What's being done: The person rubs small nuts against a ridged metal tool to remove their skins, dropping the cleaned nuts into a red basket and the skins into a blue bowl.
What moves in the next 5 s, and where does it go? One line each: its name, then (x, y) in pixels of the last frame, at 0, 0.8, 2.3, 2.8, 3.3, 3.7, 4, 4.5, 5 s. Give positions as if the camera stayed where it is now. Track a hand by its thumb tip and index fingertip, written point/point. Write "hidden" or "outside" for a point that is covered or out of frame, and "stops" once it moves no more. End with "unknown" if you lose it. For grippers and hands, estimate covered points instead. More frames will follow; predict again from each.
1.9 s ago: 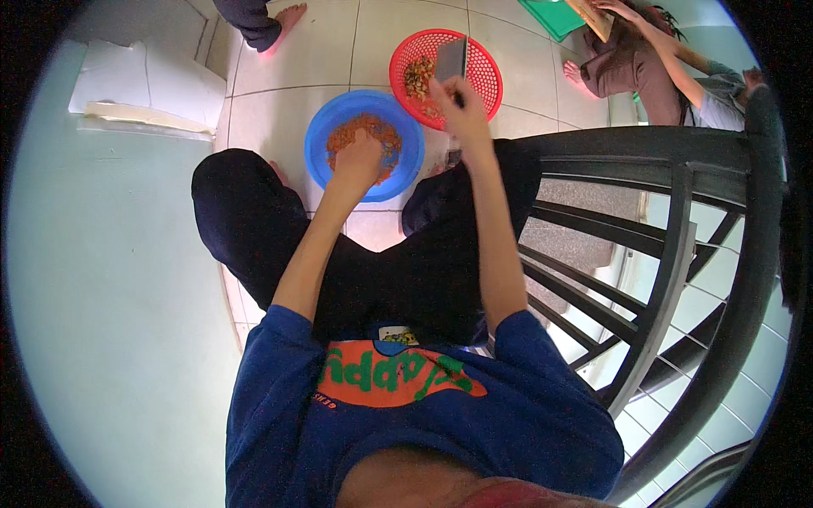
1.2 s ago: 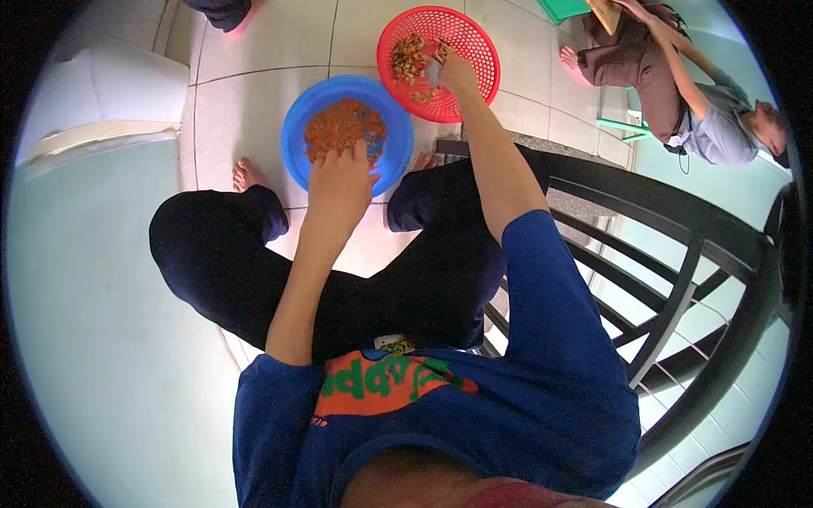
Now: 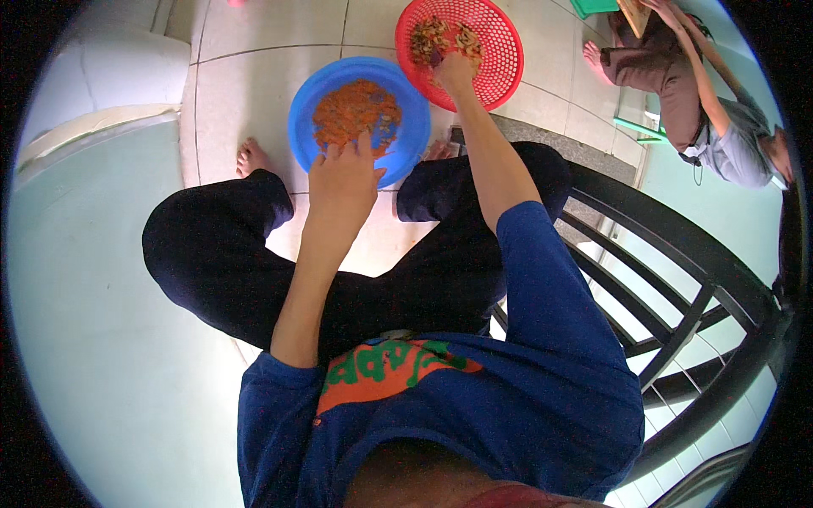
ridged metal cutter with black handle: (437, 58) (436, 55) (434, 55) (433, 54) (438, 59) (455, 32) (465, 56) (448, 100) (433, 105)
small yellowish nut: hidden hidden hidden hidden hidden hidden hidden (405, 75) (386, 85)
right hand: (437, 65)/(446, 67) (433, 64)/(446, 64) (431, 68)/(444, 69) (429, 65)/(442, 64) (430, 68)/(442, 68) (461, 34)/(467, 43) (507, 102)/(489, 90) (500, 149)/(472, 121) (491, 148)/(462, 123)

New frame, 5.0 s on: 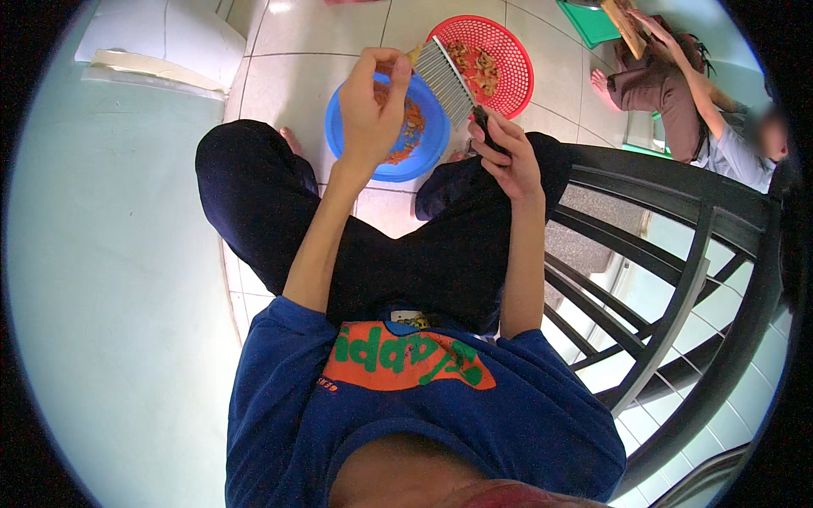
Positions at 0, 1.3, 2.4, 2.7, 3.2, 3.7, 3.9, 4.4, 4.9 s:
ridged metal cutter with black handle: (450, 85) (453, 66) (443, 76) (440, 78) (477, 68) (498, 76) (495, 77) (499, 78) (468, 74)
small yellowish nut: (414, 53) (425, 77) (412, 75) (403, 70) (420, 79) (452, 106) (454, 110) (459, 108) (432, 78)
left hand: (407, 60)/(403, 61) (420, 84)/(414, 77) (410, 78)/(401, 73) (402, 74)/(394, 69) (414, 71)/(408, 70) (443, 103)/(441, 98) (447, 110)/(445, 102) (453, 112)/(449, 104) (428, 82)/(421, 89)
right hand: (496, 120)/(473, 102) (478, 109)/(481, 91) (464, 122)/(469, 101) (465, 125)/(469, 104) (478, 109)/(482, 104) (465, 111)/(486, 108) (464, 112)/(484, 106) (467, 113)/(489, 104) (465, 115)/(471, 114)

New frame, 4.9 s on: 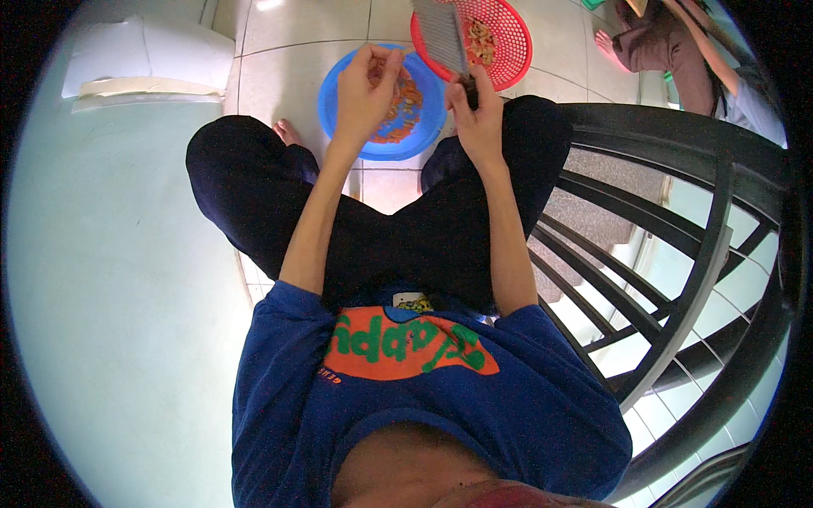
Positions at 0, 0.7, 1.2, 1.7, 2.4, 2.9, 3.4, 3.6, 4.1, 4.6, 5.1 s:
ridged metal cutter with black handle: (443, 39) (419, 50) (418, 51) (422, 49) (427, 48) (429, 48) (424, 49) (424, 49) (425, 49) (419, 50) (441, 47)
right hand: (446, 83)/(453, 81) (439, 87)/(440, 92) (444, 85)/(438, 94) (448, 84)/(441, 96) (451, 83)/(445, 99) (452, 83)/(445, 98) (448, 84)/(441, 98) (447, 84)/(441, 99) (449, 84)/(442, 101) (447, 85)/(441, 101) (457, 85)/(450, 99)

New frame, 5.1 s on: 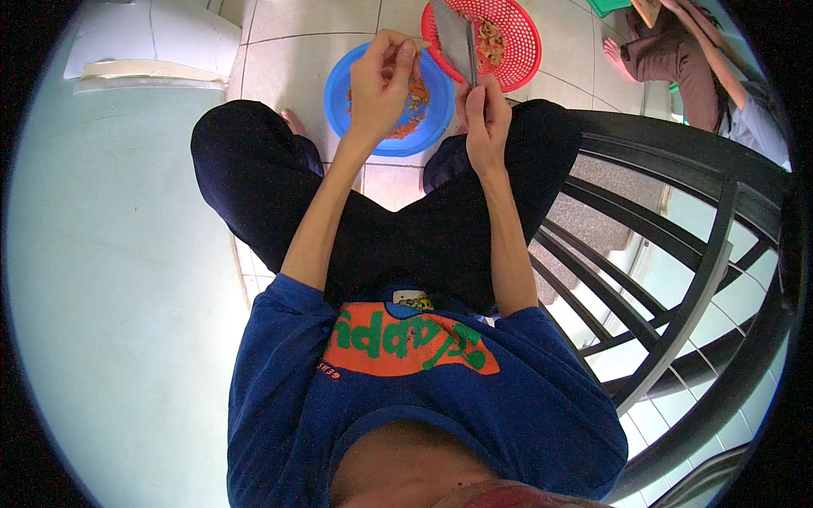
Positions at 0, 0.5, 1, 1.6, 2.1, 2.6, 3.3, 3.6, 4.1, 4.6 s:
ridged metal cutter with black handle: (456, 46) (428, 69) (421, 74) (466, 5) (468, 16) (464, 20) stops
small yellowish nut: (422, 44) hidden hidden (429, 4) (417, 11) (425, 13) (427, 17) (429, 18) (431, 22) (435, 22)
left hand: (413, 45)/(416, 51) (410, 60)/(419, 53) (412, 79)/(416, 52) (417, 10)/(418, 13) (411, 12)/(412, 20) (417, 18)/(417, 24) (423, 22)/(421, 28) (426, 22)/(422, 25) (428, 25)/(425, 25) (431, 29)/(430, 25)
right hand: (470, 85)/(461, 98) (444, 103)/(474, 74) (436, 109)/(457, 67) (491, 41)/outside (491, 45)/(448, 19) (483, 49)/(444, 20) (479, 53)/(446, 22) stops

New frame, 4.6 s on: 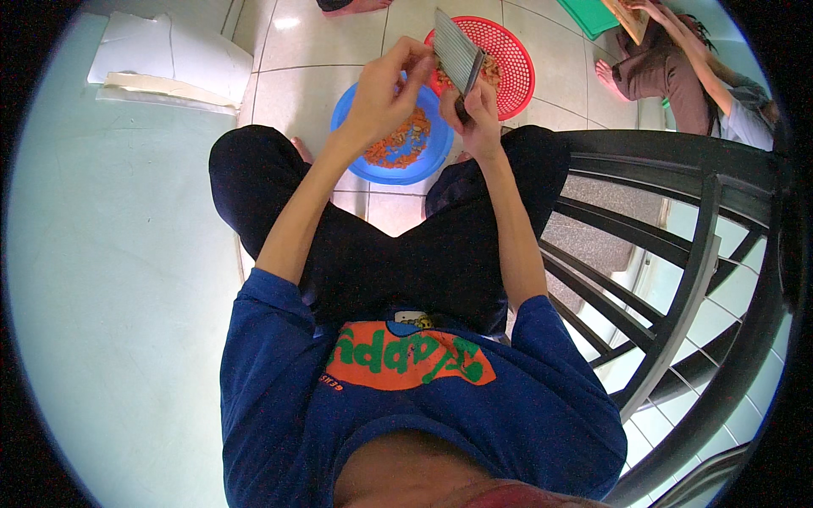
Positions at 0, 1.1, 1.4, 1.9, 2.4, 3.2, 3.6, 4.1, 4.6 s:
ridged metal cutter with black handle: (457, 56) (453, 54) (451, 56) stops
small yellowish nut: (433, 56) (421, 51) stops
left hand: (429, 62)/(428, 59) (419, 53)/(413, 56) stops
right hand: (472, 89)/(439, 56) (471, 85)/(433, 57) (471, 84)/(431, 60) (470, 86)/(431, 60) (470, 87)/(431, 59) (465, 92)/(436, 57) stops

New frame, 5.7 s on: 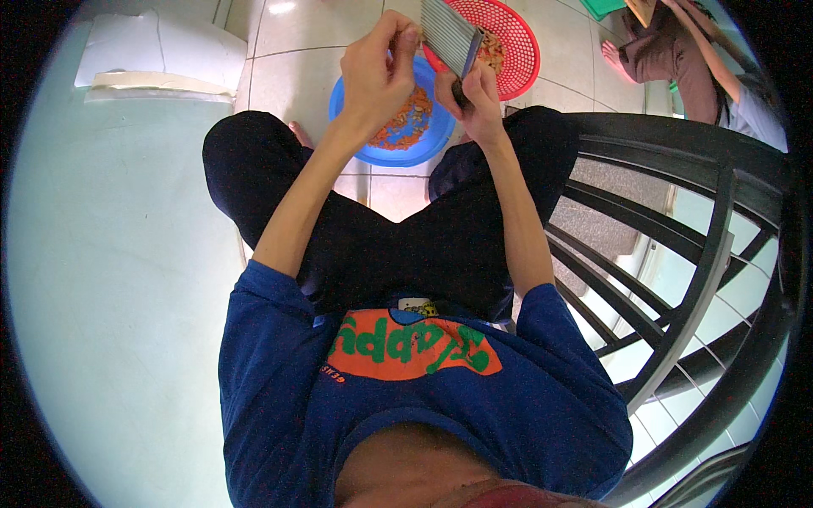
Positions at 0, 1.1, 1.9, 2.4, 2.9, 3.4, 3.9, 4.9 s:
right hand: (467, 74)/(433, 36) (467, 77)/(430, 42) (467, 78)/(432, 38) (466, 81)/(432, 35) (470, 80)/(431, 41) (467, 77)/(431, 40) (462, 77)/(434, 40) (478, 64)/(443, 77)

